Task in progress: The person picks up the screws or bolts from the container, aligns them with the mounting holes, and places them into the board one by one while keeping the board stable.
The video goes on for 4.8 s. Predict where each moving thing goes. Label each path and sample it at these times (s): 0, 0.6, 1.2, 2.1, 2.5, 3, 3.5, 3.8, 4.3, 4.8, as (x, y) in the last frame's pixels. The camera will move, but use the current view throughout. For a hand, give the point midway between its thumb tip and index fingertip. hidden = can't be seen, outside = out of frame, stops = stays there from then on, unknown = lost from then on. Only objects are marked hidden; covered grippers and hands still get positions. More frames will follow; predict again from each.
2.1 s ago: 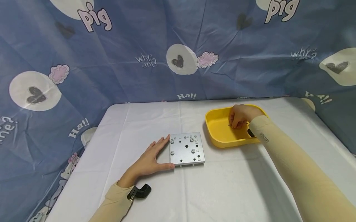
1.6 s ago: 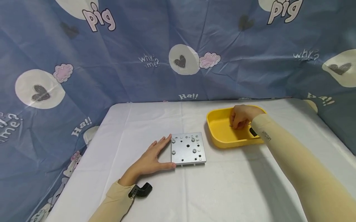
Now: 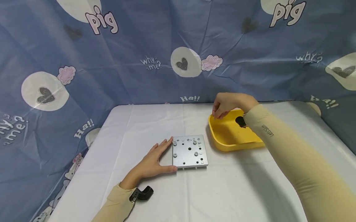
small silver screw: (213, 119) (204, 121) (195, 125) (184, 135) (180, 138) stops
right hand: (211, 118) (200, 119) (192, 123) (182, 132) (177, 135) (175, 137) (174, 138) (176, 136) (180, 132) (188, 127)

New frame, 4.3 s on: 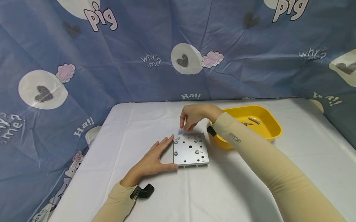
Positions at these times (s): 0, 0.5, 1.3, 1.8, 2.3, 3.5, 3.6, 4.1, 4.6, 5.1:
short dark screw: (250, 124) (250, 124) (250, 124) (250, 124) (250, 124) hidden hidden (244, 126) stops
right hand: (180, 130) (189, 125) (207, 117) (218, 115) (230, 115) (239, 124) (239, 124) (236, 125) stops

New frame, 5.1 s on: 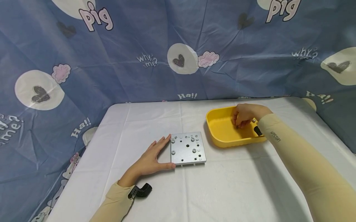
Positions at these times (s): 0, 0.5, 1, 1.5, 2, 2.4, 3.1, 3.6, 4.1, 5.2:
short dark screw: (238, 126) (237, 126) (236, 125) (229, 120) (216, 121) (198, 127) (181, 138) stops
right hand: (233, 126) (235, 127) (238, 124) (227, 120) (213, 120) (196, 125) (179, 136) (177, 139) (177, 140) (186, 135)

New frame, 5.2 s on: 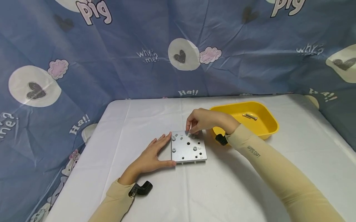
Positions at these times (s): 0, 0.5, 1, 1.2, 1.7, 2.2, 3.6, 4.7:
long thin silver screw: (247, 117) (247, 117) (247, 117) (247, 117) (247, 117) (247, 117) (239, 124) (228, 119)
right hand: (187, 133) (196, 126) (210, 115) (217, 111) (232, 108) (238, 113) (234, 124) (228, 119)

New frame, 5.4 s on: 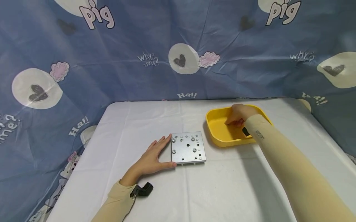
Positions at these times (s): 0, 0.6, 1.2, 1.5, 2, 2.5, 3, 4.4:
right hand: (225, 122) (232, 127) (232, 128) (231, 127) (232, 127) (232, 127) (232, 128) (224, 115)

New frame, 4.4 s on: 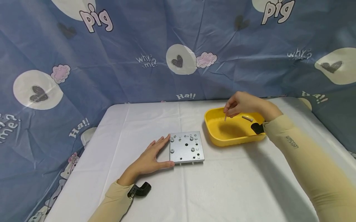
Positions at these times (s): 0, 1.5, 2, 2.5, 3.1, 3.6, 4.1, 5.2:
long thin silver screw: (225, 118) (196, 141) (196, 142) stops
right hand: (222, 115) (194, 139) (194, 141) (200, 129) (223, 115) (237, 114) (244, 120) (244, 123)

